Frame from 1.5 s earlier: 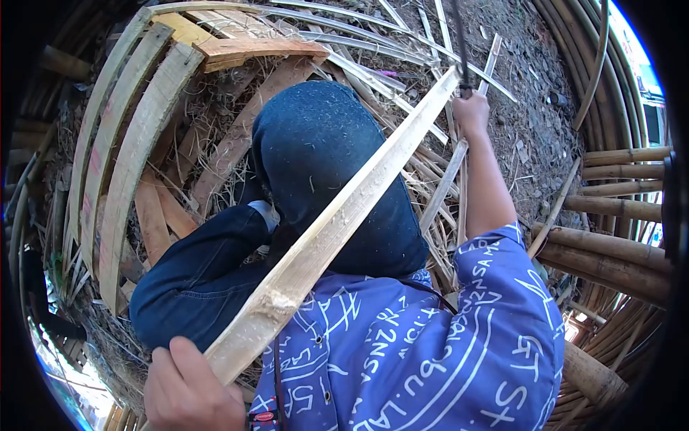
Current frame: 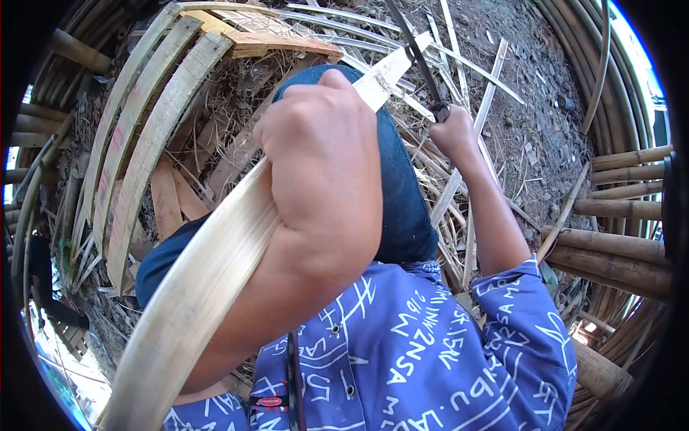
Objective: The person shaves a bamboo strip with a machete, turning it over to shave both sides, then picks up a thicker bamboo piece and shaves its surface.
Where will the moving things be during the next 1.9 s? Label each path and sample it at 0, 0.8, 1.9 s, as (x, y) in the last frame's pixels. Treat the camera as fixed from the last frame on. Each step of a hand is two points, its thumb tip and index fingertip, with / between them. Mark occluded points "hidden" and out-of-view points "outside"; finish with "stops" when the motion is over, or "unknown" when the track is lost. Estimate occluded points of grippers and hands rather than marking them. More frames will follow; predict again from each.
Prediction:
long pale bamboo strip: (253, 205) (247, 200) (335, 171)
left hand: (315, 103)/(307, 113) (324, 107)/(317, 109) (188, 308)/(201, 313)
right hand: (441, 124)/(442, 122) (430, 122)/(435, 118) (436, 110)/(439, 109)

